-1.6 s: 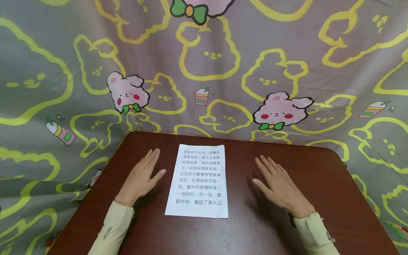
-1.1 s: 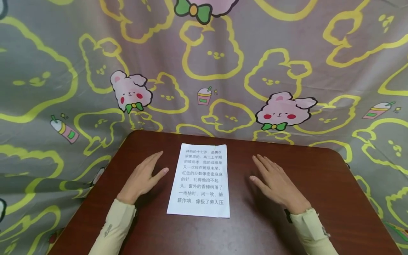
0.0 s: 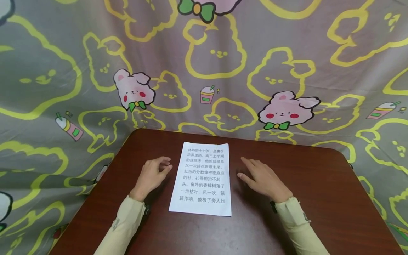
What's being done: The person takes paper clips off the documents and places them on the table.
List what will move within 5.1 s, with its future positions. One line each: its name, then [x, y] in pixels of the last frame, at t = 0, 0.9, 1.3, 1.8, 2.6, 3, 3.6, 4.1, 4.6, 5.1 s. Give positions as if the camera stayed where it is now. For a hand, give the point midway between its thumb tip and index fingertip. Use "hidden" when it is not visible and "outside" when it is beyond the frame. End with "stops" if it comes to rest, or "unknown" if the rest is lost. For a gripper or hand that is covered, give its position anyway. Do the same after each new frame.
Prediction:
white printed documents: [203, 176] [203, 176] [203, 176] [203, 176] [204, 169] [205, 167] [206, 163] [209, 164] [210, 167] [210, 169]
white paper clip: hidden hidden hidden hidden [188, 135] [188, 129] [190, 121] [191, 123] [194, 124] [195, 125]
yellow paper clip: [218, 146] [218, 146] [218, 146] [217, 146] [214, 134] [217, 128] [222, 125] [225, 122] [229, 126] [230, 128]
left hand: [170, 164] [175, 166] [178, 168] [180, 168] [180, 166] [180, 159] [179, 155] [181, 157] stops
right hand: [240, 168] [233, 170] [230, 170] [227, 171] [229, 166] [232, 161] [233, 161] [237, 159] [239, 152] [244, 132]

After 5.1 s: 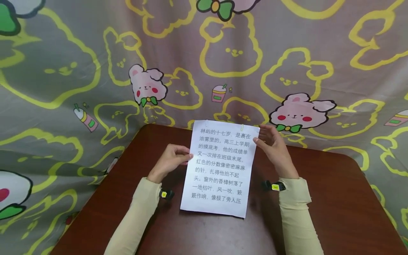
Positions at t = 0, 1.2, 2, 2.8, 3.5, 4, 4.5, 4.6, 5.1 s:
white printed documents: [220, 168] [220, 170] [221, 171] [219, 172] [213, 165] [210, 162] stops
white paper clip: [207, 123] [210, 125] [211, 127] [213, 124] [241, 121] [258, 130] [261, 147] [262, 152] [263, 166]
yellow paper clip: [242, 127] hidden hidden hidden [235, 125] [232, 122] [230, 121] stops
left hand: [192, 155] [195, 157] [195, 157] [194, 156] [187, 153] [183, 151] stops
right hand: [255, 132] [216, 121] [210, 127] [212, 125] [240, 121] [256, 130] [260, 149] [262, 152] [265, 166]

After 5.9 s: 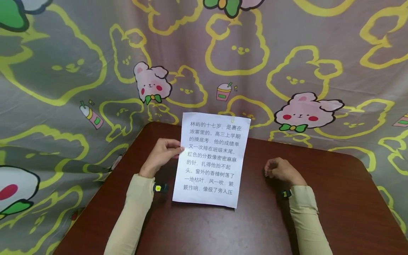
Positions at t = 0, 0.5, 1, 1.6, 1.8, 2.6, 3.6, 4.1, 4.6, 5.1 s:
yellow paper clip: [233, 119] [233, 119] [233, 120] [234, 121] [234, 121] [236, 123] [238, 125] [238, 126] [241, 125] [244, 123]
right hand: [268, 173] [267, 174] [267, 173] [267, 165] [266, 158] [258, 131] [236, 125] [236, 126] [238, 126] [242, 124]

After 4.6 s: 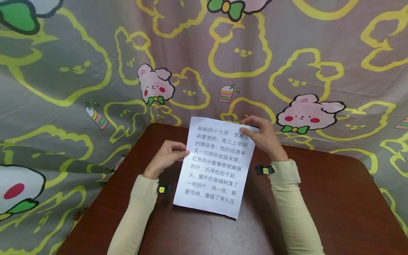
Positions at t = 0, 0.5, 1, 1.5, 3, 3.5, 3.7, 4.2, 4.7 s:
white printed documents: [215, 166] [214, 166] [212, 164] [211, 163] [209, 161] [208, 162] [207, 162] [206, 165] [205, 170]
yellow paper clip: [243, 126] [247, 124] [254, 124] [261, 133] [257, 167] [257, 171] stops
left hand: [189, 152] [189, 152] [186, 150] [185, 150] [183, 150] [183, 150] [182, 151] [182, 154] [183, 159]
right hand: [240, 127] [244, 125] [252, 125] [258, 132] [257, 167] [259, 171] stops

